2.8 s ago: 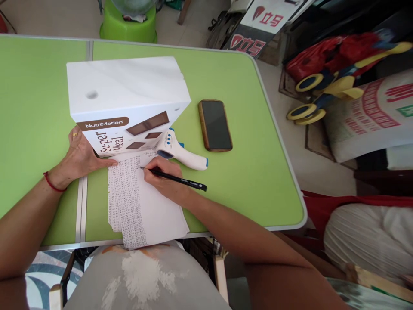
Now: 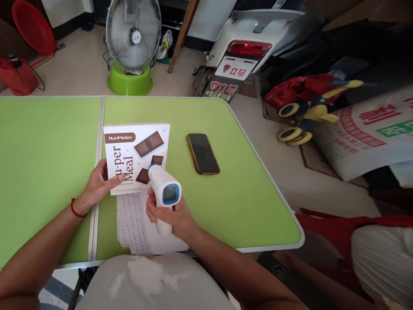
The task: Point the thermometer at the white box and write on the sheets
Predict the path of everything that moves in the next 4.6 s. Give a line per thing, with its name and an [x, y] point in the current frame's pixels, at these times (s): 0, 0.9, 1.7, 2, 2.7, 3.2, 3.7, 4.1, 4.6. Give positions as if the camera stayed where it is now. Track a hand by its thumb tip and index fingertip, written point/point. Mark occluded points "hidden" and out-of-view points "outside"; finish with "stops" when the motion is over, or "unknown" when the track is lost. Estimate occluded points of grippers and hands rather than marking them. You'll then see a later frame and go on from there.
white NutriMotion box: [136, 158] [136, 158] [134, 158] [127, 144] [128, 140] [128, 137] [131, 138] [133, 136] [133, 134]
white and blue infrared thermometer: [164, 195] [154, 200] [156, 201] [178, 171] stops
black pen: [170, 201] [170, 201] [170, 201] [170, 201] [170, 201] [170, 194] [187, 193] [180, 189] [177, 191]
left hand: [126, 175]/[118, 164] [129, 185]/[123, 166] [127, 186]/[120, 165] [123, 177]/[113, 157] unknown
right hand: [151, 211]/[149, 199] [141, 212]/[144, 214] [143, 213]/[145, 204] [174, 185]/[169, 169] [168, 181]/[169, 176] [162, 186]/[157, 179] [163, 184]/[156, 182] [156, 186]/[156, 183] [155, 188]/[159, 190]

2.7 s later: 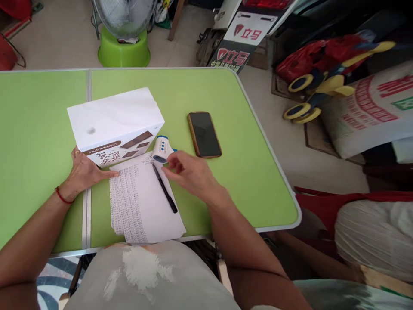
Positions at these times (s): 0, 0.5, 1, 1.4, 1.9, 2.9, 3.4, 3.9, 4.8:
white NutriMotion box: [115, 123] [116, 120] [119, 120] [120, 119] stops
black pen: [165, 188] [165, 181] [182, 181] [175, 176] [172, 178] stops
right hand: [162, 168]/[164, 162] [156, 173]/[151, 166] [156, 172]/[149, 170] [149, 173]/[149, 171] [148, 176]/[152, 178] stops

